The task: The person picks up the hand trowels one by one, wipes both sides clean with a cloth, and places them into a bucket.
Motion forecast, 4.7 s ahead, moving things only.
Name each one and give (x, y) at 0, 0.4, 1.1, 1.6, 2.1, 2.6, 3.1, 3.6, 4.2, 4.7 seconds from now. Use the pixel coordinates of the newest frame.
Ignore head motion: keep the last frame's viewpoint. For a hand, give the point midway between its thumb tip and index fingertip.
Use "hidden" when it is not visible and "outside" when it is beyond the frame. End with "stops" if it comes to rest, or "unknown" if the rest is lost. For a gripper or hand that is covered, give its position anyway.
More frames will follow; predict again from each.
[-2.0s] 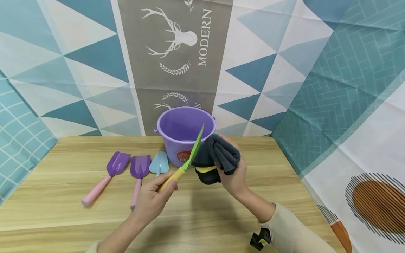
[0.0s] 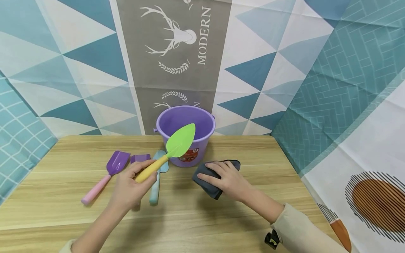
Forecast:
green trowel with yellow handle: (168, 155) (166, 155) (163, 148) (160, 140) (156, 133) (157, 127) (156, 124) (158, 124) (159, 124) (162, 125)
left hand: (151, 168) (147, 167) (141, 157) (138, 146) (136, 133) (141, 125) (140, 119) (146, 115) (147, 109) (151, 108)

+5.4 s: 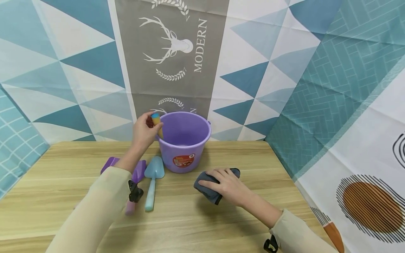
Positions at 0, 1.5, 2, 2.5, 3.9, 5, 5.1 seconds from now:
left hand: (153, 117) (154, 122) (154, 124) (146, 126) (115, 148) (92, 178) (92, 181)

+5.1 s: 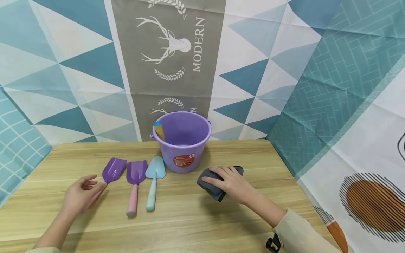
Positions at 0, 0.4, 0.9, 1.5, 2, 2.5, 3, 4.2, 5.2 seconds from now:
purple scoop trowel with pink handle: (106, 183) (108, 182) (107, 184) (109, 186) (110, 183) (113, 182) (124, 184) (141, 195) (157, 199)
dark grey cloth: (218, 182) (218, 182) (219, 183) (219, 184) (219, 183) (219, 182) (219, 182) (216, 182) (207, 181)
left hand: (93, 181) (94, 187) (96, 189) (96, 188) (93, 189) (94, 190) (103, 192) (129, 198) (145, 201)
right hand: (207, 182) (207, 182) (207, 183) (208, 184) (208, 184) (208, 184) (208, 184) (205, 182) (195, 182)

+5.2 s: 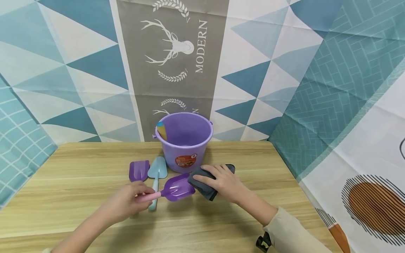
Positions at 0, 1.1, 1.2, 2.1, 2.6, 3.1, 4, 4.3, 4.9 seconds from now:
purple scoop trowel with pink handle: (161, 193) (176, 191) (177, 190) (175, 190) (179, 189) (171, 186) (176, 183) stops
dark grey cloth: (209, 181) (200, 181) (201, 181) (207, 179) (207, 178) (222, 170) (209, 180) (219, 174) (211, 178)
left hand: (148, 200) (163, 198) (164, 197) (163, 199) (166, 198) (158, 196) (164, 193) stops
right hand: (197, 182) (183, 184) (184, 183) (190, 176) (188, 178) (204, 168) (189, 180) (200, 173) (192, 177)

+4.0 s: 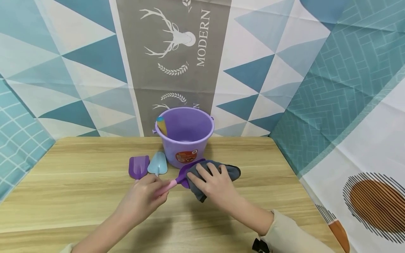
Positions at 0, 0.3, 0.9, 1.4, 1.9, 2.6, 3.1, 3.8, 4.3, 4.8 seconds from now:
dark grey cloth: (210, 178) (221, 172) (212, 175) (218, 174) (212, 179) (214, 178) (217, 180) (217, 177) (212, 175) (226, 169)
right hand: (190, 177) (202, 170) (193, 175) (200, 173) (193, 178) (196, 177) (199, 179) (199, 175) (191, 174) (208, 168)

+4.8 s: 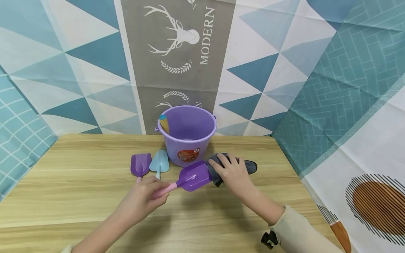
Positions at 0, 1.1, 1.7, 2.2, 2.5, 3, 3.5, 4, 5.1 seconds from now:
purple scoop trowel with pink handle: (177, 184) (180, 173) (189, 171) (184, 171) (191, 174) (190, 170) (191, 175) (190, 172) (187, 175)
dark grey cloth: (228, 168) (220, 167) (213, 169) (217, 168) (219, 163) (213, 173) (222, 162) (214, 175) (217, 170)
left hand: (164, 193) (169, 184) (179, 182) (174, 182) (180, 185) (179, 181) (180, 186) (180, 184) (176, 186)
right hand: (211, 167) (213, 156) (205, 164) (213, 159) (216, 153) (204, 168) (218, 154) (206, 167) (207, 164)

